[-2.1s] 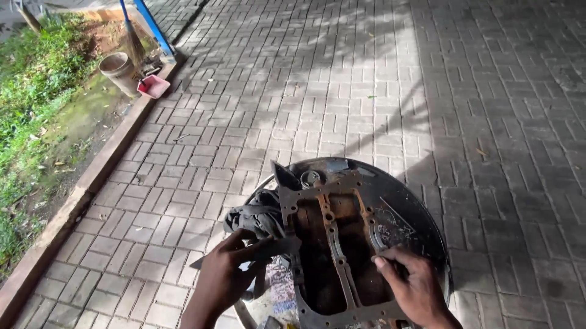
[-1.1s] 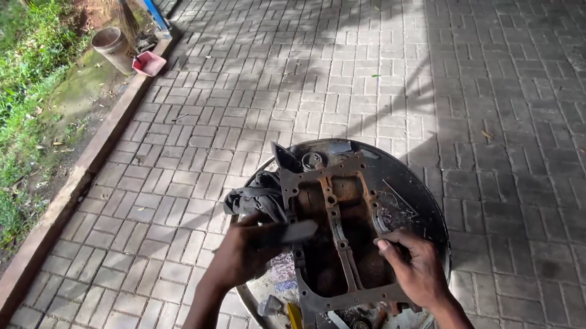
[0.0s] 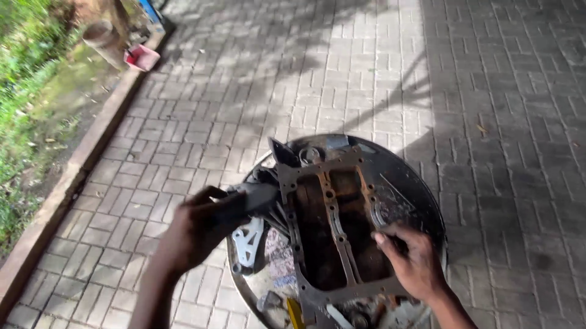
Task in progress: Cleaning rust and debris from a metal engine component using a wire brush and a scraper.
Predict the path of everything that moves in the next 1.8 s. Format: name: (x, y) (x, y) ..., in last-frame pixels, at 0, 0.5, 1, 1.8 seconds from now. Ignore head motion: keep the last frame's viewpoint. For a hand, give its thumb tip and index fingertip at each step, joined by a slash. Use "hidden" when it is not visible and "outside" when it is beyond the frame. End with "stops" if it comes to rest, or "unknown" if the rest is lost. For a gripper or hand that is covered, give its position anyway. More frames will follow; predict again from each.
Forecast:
dark-handled wire brush: (229, 207) (281, 175) (283, 179) (264, 190)
left hand: (245, 224)/(246, 194) (299, 183)/(302, 159) (299, 187)/(307, 169) (287, 191)/(293, 171)

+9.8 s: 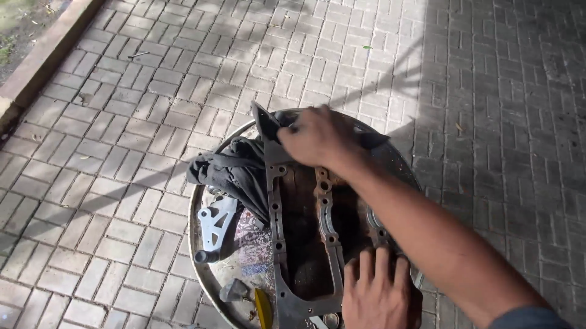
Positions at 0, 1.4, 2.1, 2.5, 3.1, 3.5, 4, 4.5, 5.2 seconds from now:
dark-handled wire brush: (334, 142) (358, 136) (352, 141) (343, 138) (400, 138) (362, 143) (338, 147) (322, 153) (306, 182)
left hand: (405, 286)/(397, 271) (403, 289)/(398, 263) (403, 281)/(400, 260) (402, 274)/(400, 262) (410, 315)/(403, 262) (413, 298)/(401, 263) (412, 292)/(401, 266) (403, 278)/(396, 270) (407, 288)/(397, 268)
right hand: (286, 131)/(303, 143) (317, 123)/(335, 135) (309, 123)/(323, 138) (301, 120)/(319, 137) (361, 120)/(381, 134) (318, 127)/(333, 140) (296, 129)/(308, 143) (278, 133)/(298, 150) (266, 158)/(290, 176)

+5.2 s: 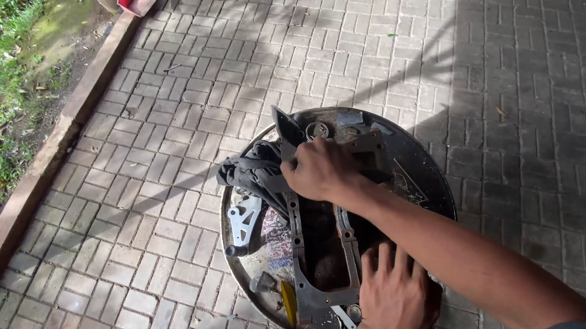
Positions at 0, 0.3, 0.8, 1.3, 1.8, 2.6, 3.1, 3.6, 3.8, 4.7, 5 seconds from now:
dark-handled wire brush: (322, 181) (319, 185) (311, 186) (369, 247) (449, 258) (436, 276) (446, 243) (419, 235) (434, 234) (424, 226) (436, 210)
rusty metal engine component: (342, 219) (342, 221) (341, 221) (352, 254) (365, 243) (354, 234) (350, 223) (346, 218) (346, 218) (346, 223) (342, 220)
left hand: (426, 283)/(415, 263) (428, 288)/(415, 258) (424, 293)/(413, 267) outside/(403, 303) outside/(305, 327) (306, 273)/(290, 263) (309, 264)/(293, 254) (302, 261)/(290, 252) (303, 261)/(291, 251) (306, 261)/(296, 252) (309, 260)/(298, 251)
right hand: (285, 160)/(307, 176) (274, 169)/(298, 189) (268, 172)/(290, 193) (341, 226)/(372, 242) (422, 236)/(458, 263) (462, 274)/(442, 258) (456, 226)/(430, 238) (428, 221)/(432, 240) (447, 218)/(431, 230) (405, 240)/(418, 240) (415, 217)/(426, 223)

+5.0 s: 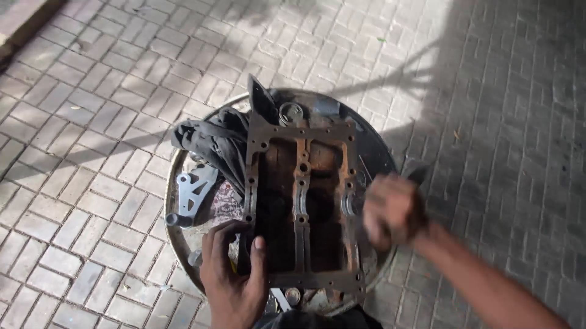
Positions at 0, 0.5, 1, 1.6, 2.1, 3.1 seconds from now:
dark-handled wire brush: (392, 208) (398, 210) (387, 205) (369, 229) (375, 230) (378, 248)
right hand: (371, 212)/(379, 219) (374, 219)/(385, 223) (360, 210)/(372, 218) (347, 257)/(360, 255) (345, 258)/(357, 258) (361, 280)/(377, 279)

